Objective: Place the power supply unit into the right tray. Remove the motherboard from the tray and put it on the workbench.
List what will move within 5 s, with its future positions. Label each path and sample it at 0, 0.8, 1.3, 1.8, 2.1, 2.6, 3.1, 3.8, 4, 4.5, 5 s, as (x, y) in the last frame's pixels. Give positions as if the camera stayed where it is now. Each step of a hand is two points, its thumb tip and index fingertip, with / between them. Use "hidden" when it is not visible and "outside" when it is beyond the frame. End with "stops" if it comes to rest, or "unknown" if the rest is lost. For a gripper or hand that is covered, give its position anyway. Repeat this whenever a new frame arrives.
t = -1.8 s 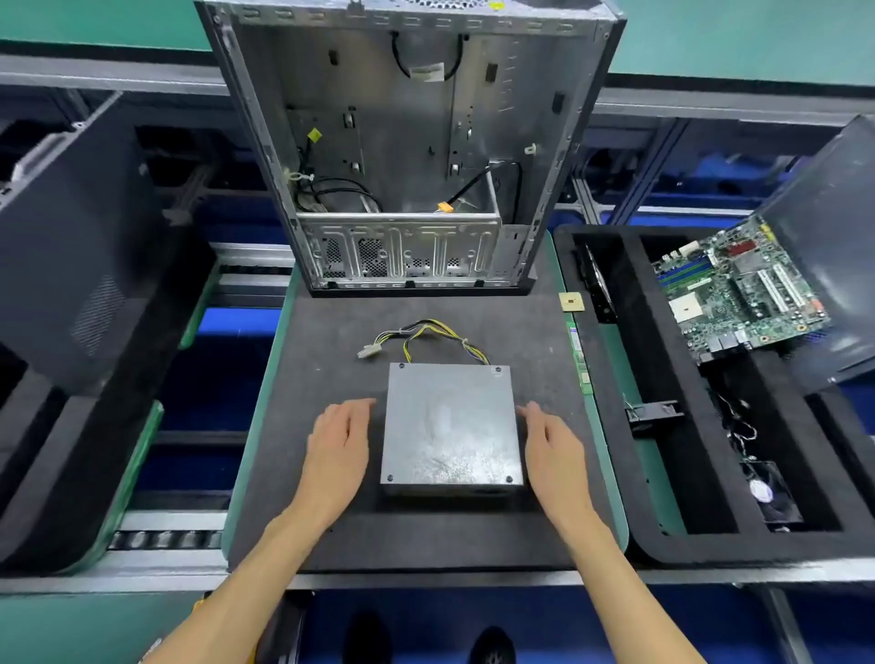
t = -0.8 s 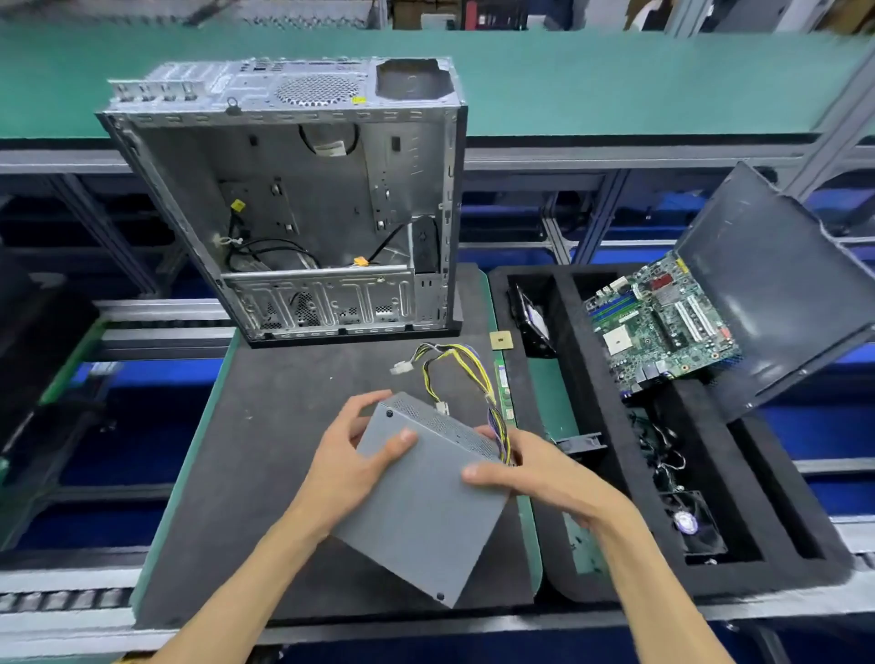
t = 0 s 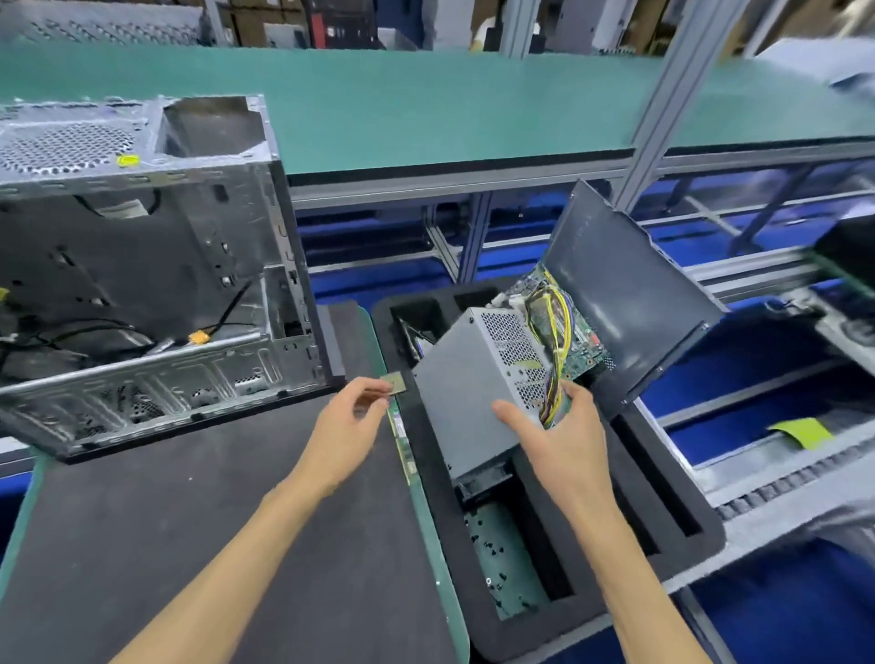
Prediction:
grey power supply unit: (485, 390) (462, 381) (453, 400) (460, 402) (467, 413) stops
green motherboard: (574, 335) (574, 335) (574, 335) (574, 335) (574, 335) (545, 331) (532, 322) (587, 255) (594, 253) (497, 350) (386, 449)
left hand: (382, 400)/(395, 392) (396, 402)/(418, 399) (393, 412)/(416, 410) (417, 399)/(439, 395) (460, 365)/(481, 363) (500, 342)/(517, 342) (495, 348)/(514, 345) (487, 328)/(504, 318) (475, 311)/(479, 293) (409, 312)/(382, 303) (283, 418)/(245, 420)
right hand: (497, 403)/(553, 375) (450, 396)/(510, 373) (437, 425)/(490, 402) (452, 423)/(498, 402) (562, 380)/(576, 385) (561, 340)/(594, 363) (555, 323)/(560, 337) (630, 262)/(645, 309) (661, 245)/(678, 294) (571, 289)/(610, 327) (438, 351)/(471, 362)

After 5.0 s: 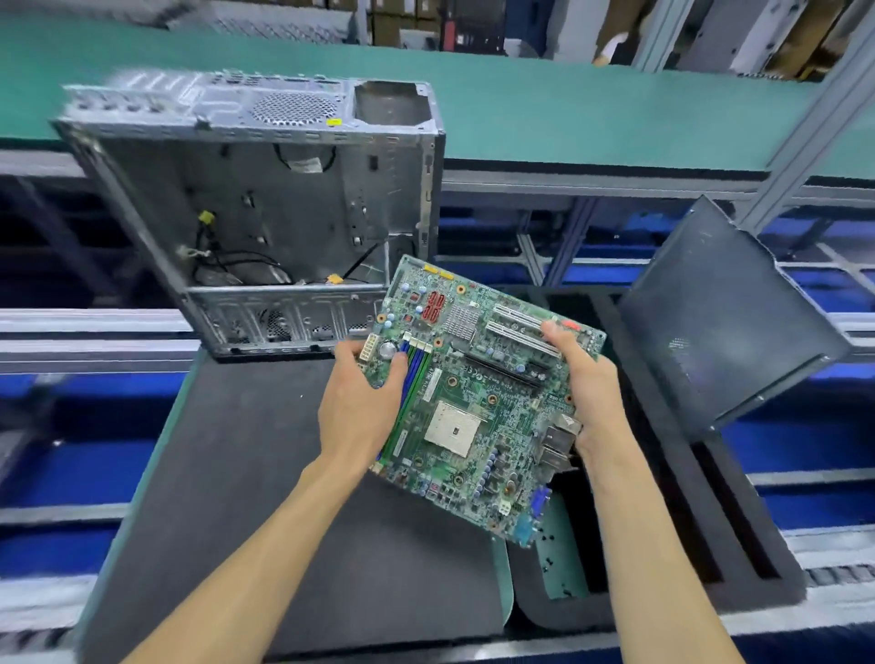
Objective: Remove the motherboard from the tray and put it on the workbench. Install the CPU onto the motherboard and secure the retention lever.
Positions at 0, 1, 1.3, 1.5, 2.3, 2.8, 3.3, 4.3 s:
green motherboard: (479, 397) (341, 477) (353, 480) (356, 481) (360, 487) (356, 479) stops
left hand: (400, 351)/(367, 347) (335, 426)/(300, 378) (355, 431)/(342, 375) (364, 432)/(366, 373) (375, 434)/(375, 379) (306, 406)/(288, 379) (348, 398)/(341, 371) (423, 371)/(434, 366)
right hand: (545, 318)/(564, 344) (425, 441)/(435, 460) (430, 469)/(440, 504) (433, 490)/(445, 535) (445, 477)/(455, 504) (368, 419)/(405, 382) (413, 397)/(423, 382) (474, 362)/(482, 342)

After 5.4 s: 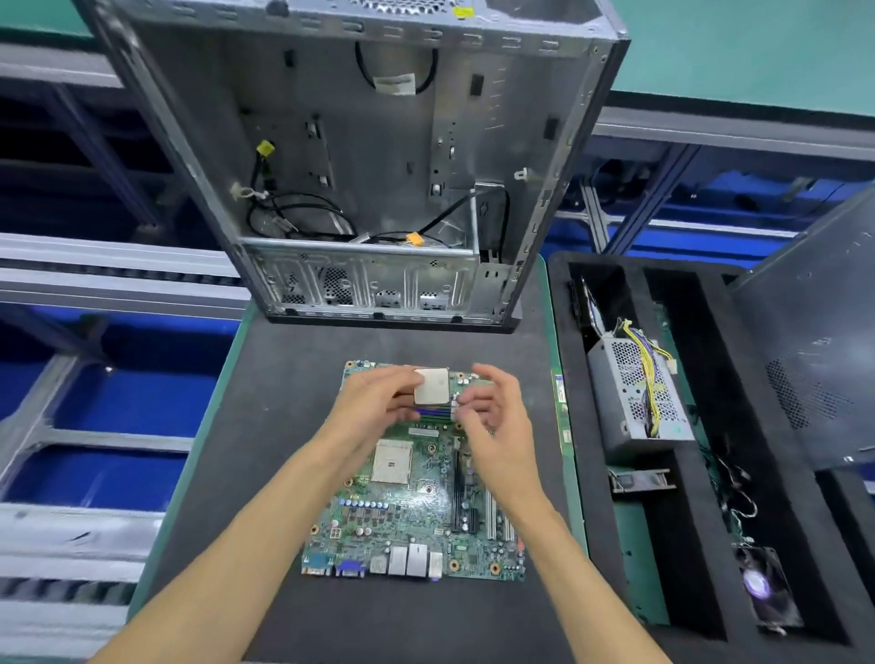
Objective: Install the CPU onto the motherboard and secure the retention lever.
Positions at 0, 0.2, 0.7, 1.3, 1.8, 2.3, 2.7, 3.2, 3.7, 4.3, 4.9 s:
square CPU chip: (432, 386) (420, 395) (403, 408) (403, 425) (398, 454) (371, 467) (377, 471) (390, 463) stops
left hand: (421, 379)/(431, 381) (406, 386)/(417, 390) (393, 396)/(404, 397) (400, 448)/(401, 398) (408, 470)/(399, 426) (385, 481)/(367, 451) (392, 487)/(376, 450) (401, 483)/(391, 442) (399, 479)/(401, 442) stops
right hand: (461, 406)/(467, 372) (452, 402)/(433, 393) (415, 413)/(405, 417) (410, 408)/(400, 408) (394, 429)/(385, 441) (401, 481)/(413, 460) (404, 469)/(415, 458) (413, 419)/(422, 416) stops

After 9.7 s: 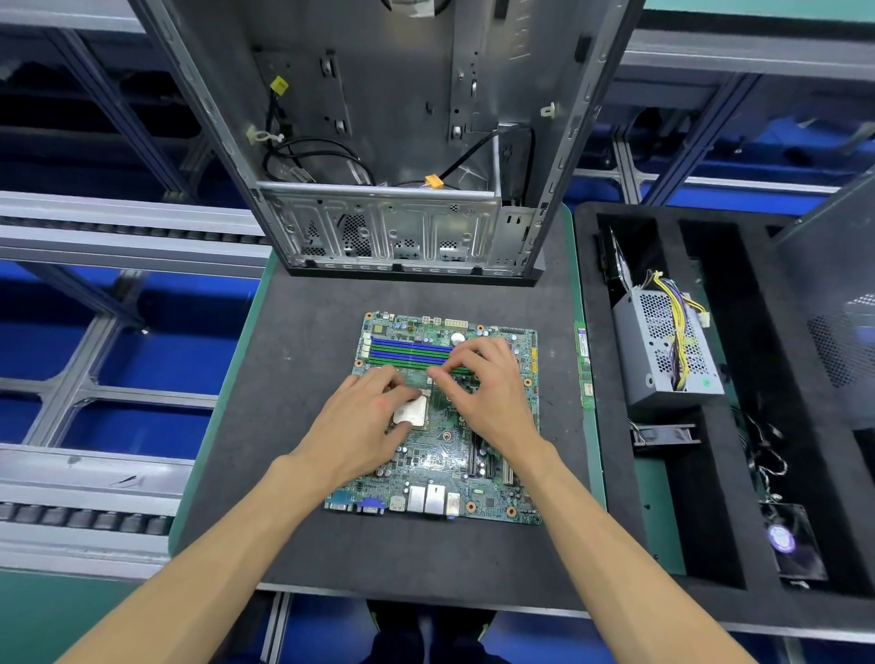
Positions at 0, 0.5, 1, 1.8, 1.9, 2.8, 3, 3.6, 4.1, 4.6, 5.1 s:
left hand: (412, 422)/(420, 387) (414, 423)/(420, 387) (410, 423)/(416, 388) (411, 423)/(416, 389) (412, 423)/(418, 390) (412, 422)/(415, 390) (408, 404)/(409, 375) (412, 402)/(409, 383) (419, 406)/(409, 382) (417, 426)/(417, 420) (415, 431)/(419, 417)
right hand: (432, 369)/(445, 374) (431, 370)/(444, 374) (432, 373)/(442, 377) (431, 367)/(437, 376) (435, 366)/(439, 376) (442, 389)/(431, 383) (434, 394)/(428, 383) (429, 389)/(431, 384) (429, 388)/(431, 386) (430, 385)/(432, 384) (425, 408)/(433, 408)

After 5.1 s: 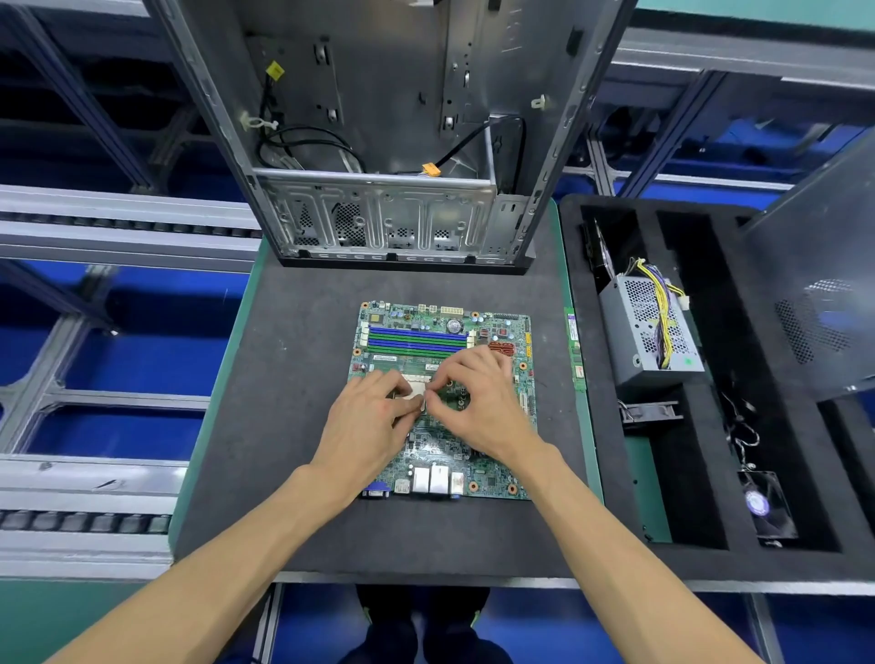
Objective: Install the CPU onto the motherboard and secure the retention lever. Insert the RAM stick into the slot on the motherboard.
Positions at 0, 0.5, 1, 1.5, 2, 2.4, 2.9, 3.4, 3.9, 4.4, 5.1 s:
green RAM stick: (576, 349) (576, 349) (576, 349) (576, 349) (576, 349) (576, 349) (576, 337) (573, 329) (518, 309) (408, 312) (400, 326)
left hand: (416, 416)/(420, 402) (417, 413)/(420, 404) (414, 410)/(419, 393) (417, 409)/(418, 377) (419, 410)/(418, 377) (471, 379)/(480, 359) (541, 371)/(548, 368) (543, 359)/(550, 363) (491, 314)/(491, 273) (369, 311)/(374, 305) (354, 321)/(364, 327)
right hand: (426, 392)/(434, 392) (423, 413)/(433, 415) (422, 416)/(432, 416) (423, 416)/(434, 417) (422, 413)/(434, 414) (486, 382)/(489, 384) (569, 360)/(583, 350) (580, 353)/(583, 342) (545, 321)/(533, 312) (445, 315)/(439, 312) (427, 322)/(420, 317)

